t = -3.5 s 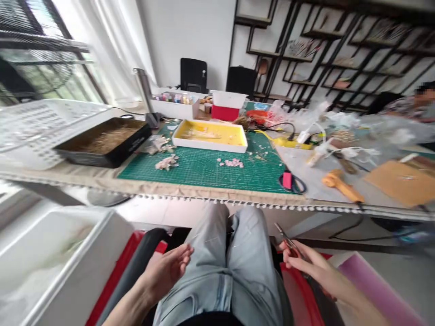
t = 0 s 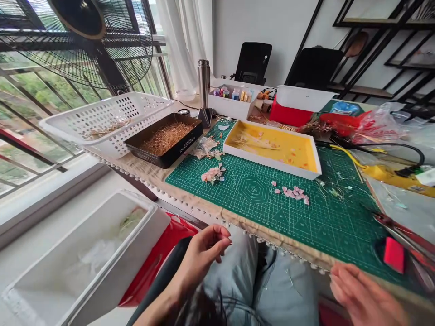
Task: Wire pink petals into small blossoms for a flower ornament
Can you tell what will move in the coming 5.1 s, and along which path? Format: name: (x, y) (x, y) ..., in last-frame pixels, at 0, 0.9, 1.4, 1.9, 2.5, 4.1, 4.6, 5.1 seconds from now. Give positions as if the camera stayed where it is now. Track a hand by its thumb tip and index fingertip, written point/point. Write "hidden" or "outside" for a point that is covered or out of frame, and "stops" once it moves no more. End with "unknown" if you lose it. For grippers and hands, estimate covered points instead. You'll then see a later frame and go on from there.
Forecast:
thin wire with pink petal: (228, 238) (268, 297) (264, 300) (263, 302) (261, 304) (257, 303) outside (250, 285)
left hand: (233, 237)/(229, 238) (269, 286)/(263, 279) (266, 288)/(261, 280) (263, 289)/(261, 284) (262, 291)/(260, 286) (268, 282)/(259, 281) (260, 290)/(253, 287) (248, 279)/(247, 277)
right hand: (334, 268)/(332, 271) (272, 289)/(269, 299) (272, 288)/(270, 301) (271, 292)/(270, 305) (268, 295)/(269, 309) unknown

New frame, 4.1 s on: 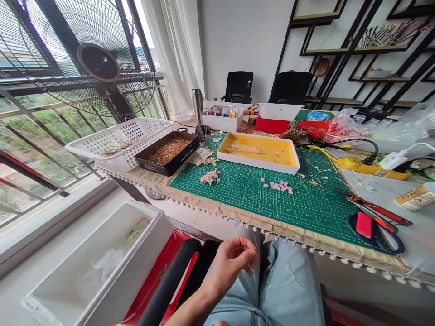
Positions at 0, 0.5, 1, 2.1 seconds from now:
thin wire with pink petal: (252, 270) (239, 291) (247, 260) (252, 260)
left hand: (259, 249)/(254, 255) (253, 256)/(249, 260) (244, 252)/(244, 255) unknown

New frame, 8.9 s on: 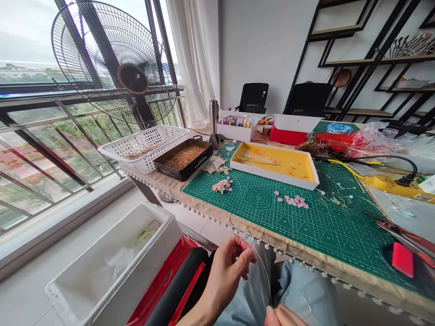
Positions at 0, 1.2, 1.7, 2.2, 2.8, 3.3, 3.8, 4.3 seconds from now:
thin wire with pink petal: (265, 269) (268, 266) (266, 268) (272, 280) (283, 300) (282, 306) outside (287, 323)
left hand: (254, 246)/(251, 256) (256, 244)/(252, 255) (254, 244)/(250, 255) (270, 277)/(272, 288) (282, 298)/(280, 303) outside outside (293, 321)/(280, 323)

